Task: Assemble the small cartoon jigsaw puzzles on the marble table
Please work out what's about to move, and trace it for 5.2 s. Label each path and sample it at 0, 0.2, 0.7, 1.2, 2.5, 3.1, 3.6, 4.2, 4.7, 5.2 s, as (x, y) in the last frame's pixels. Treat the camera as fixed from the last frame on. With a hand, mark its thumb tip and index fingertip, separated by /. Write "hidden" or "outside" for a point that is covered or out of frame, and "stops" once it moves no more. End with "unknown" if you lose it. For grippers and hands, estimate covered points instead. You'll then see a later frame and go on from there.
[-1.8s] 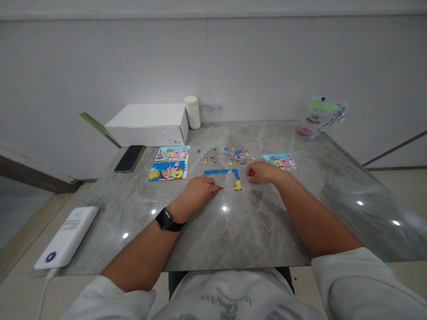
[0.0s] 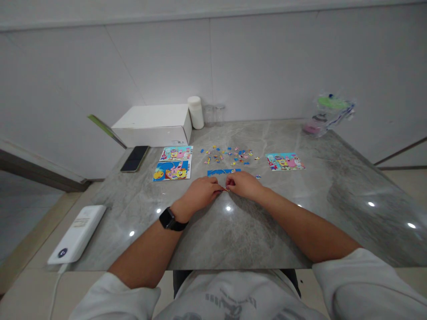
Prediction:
blue and pink puzzle piece: (258, 177) (258, 177) (258, 177) (257, 176) (229, 181) (233, 184) (232, 187) stops
right hand: (228, 186)/(228, 186) (237, 171)/(236, 172) (260, 171)/(257, 170) (260, 178)/(257, 177) (230, 185)/(228, 179) (236, 184)/(233, 182) (236, 186)/(232, 185) (234, 186)/(231, 185) (232, 189)/(229, 187) (233, 190)/(230, 189)

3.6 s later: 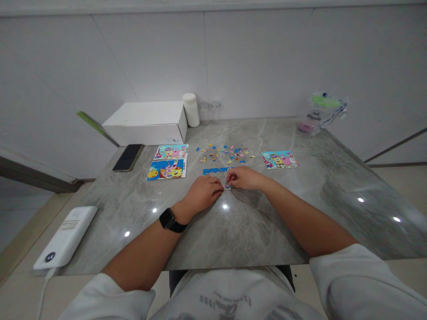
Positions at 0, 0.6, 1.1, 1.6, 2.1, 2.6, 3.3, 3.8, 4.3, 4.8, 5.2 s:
left hand: (222, 193)/(225, 191) (222, 194)/(224, 194) (222, 194)/(223, 195) (223, 195)/(223, 195) (223, 194)/(223, 194) (219, 187)/(220, 187) (192, 154)/(192, 156) (201, 149)/(201, 147) (196, 150)/(199, 148) (202, 151)/(204, 149) (212, 155)/(212, 151)
right hand: (232, 185)/(228, 184) (230, 185)/(227, 184) (228, 188)/(225, 186) (229, 188)/(226, 188) (235, 174)/(232, 176) (242, 164)/(240, 165) (248, 155)/(244, 151) (248, 155)/(243, 151) (247, 155)/(242, 152) (246, 144)/(243, 137) (245, 147)/(238, 144)

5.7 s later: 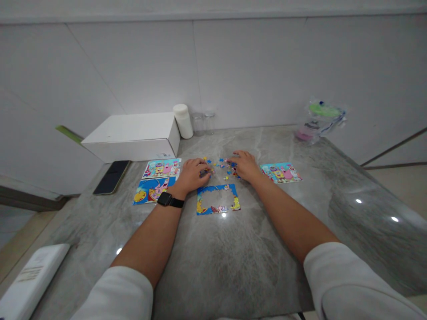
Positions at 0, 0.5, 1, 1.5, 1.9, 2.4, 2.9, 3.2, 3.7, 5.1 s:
yellow puzzle piece: (227, 178) (227, 178) (227, 178) (227, 178) (227, 178) (226, 177) (224, 173) (220, 169) (216, 187) (223, 201)
left hand: (209, 175)/(211, 170) (205, 174)/(210, 171) (200, 173)/(210, 173) (202, 172)/(211, 172) (222, 184)/(226, 180) (220, 184)/(225, 182) (220, 179)/(221, 175) (217, 171)/(217, 172) (214, 189)/(212, 192) (219, 205)/(221, 200)
right hand: (237, 165)/(228, 161) (237, 165)/(227, 161) (234, 168)/(222, 165) (236, 169)/(225, 171) (241, 162)/(231, 163) (229, 177)/(224, 178) (227, 176)/(225, 176) (225, 171)/(222, 171) (229, 188)/(226, 184) (229, 202)/(226, 200)

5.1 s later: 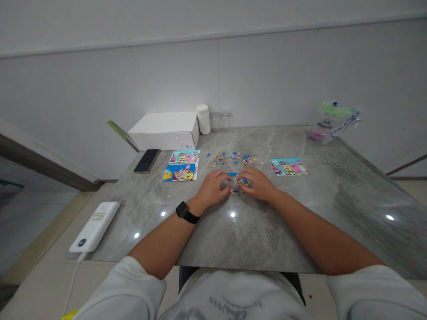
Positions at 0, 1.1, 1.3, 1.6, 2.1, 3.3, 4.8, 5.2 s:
yellow puzzle piece: (235, 182) (241, 190) (240, 189) (241, 190) stops
left hand: (231, 187)/(233, 183) (233, 194)/(240, 194) (233, 194)/(241, 196) (233, 194)/(242, 195) (228, 186)/(234, 183) (218, 193)/(220, 181) (208, 174)/(211, 169) (206, 173)/(209, 169)
right hand: (239, 185)/(237, 183) (247, 186)/(243, 187) (246, 187)/(244, 188) (246, 188)/(244, 190) (248, 181)/(244, 181) (249, 190)/(246, 185) (270, 160)/(267, 159) (266, 148)/(264, 148)

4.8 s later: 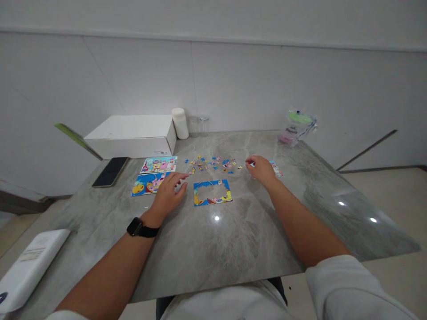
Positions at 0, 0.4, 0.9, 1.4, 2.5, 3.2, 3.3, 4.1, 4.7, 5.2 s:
yellow, white and dark puzzle piece: (240, 167) (240, 167) (240, 167) (240, 167) (223, 170) (216, 164) (215, 165) (222, 185) (222, 192) (222, 193)
left hand: (185, 183)/(188, 178) (183, 182)/(186, 177) (191, 168)/(194, 166) (207, 154)/(207, 154) (213, 165)/(213, 165) (215, 166)/(212, 171) (215, 167)/(212, 172) (216, 189)/(212, 186) (225, 201)/(214, 200) (224, 201)/(216, 200)
right hand: (248, 164)/(246, 163) (243, 152)/(242, 153) (250, 161)/(247, 160) (248, 157)/(245, 156) (227, 171)/(224, 170) (218, 165)/(215, 164) (217, 166)/(215, 164) (227, 188)/(223, 190) (228, 193)/(223, 194) (228, 193)/(223, 193)

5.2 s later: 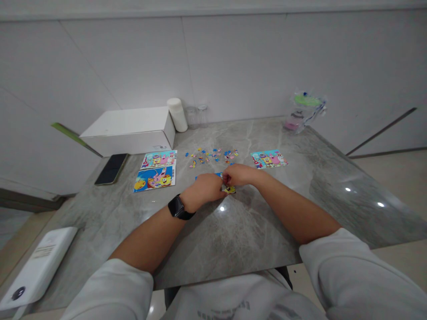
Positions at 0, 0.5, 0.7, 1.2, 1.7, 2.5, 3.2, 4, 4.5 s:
yellow multicolored puzzle piece: hidden hidden hidden hidden (237, 156) (232, 157) (217, 155) (217, 156) (217, 163)
left hand: (227, 194)/(219, 192) (226, 192)/(217, 192) (214, 179)/(209, 180) (185, 166)/(183, 164) (201, 162)/(196, 165) (206, 160)/(203, 162) (218, 158)/(216, 161) (216, 157)/(213, 162) (216, 163)/(213, 167)
right hand: (230, 185)/(225, 186) (231, 179)/(229, 177) (238, 169)/(236, 168) (246, 155)/(245, 153) (237, 156)/(239, 154) (235, 159)/(234, 156) (218, 157)/(221, 153) (217, 157)/(222, 157) (217, 166)/(220, 163)

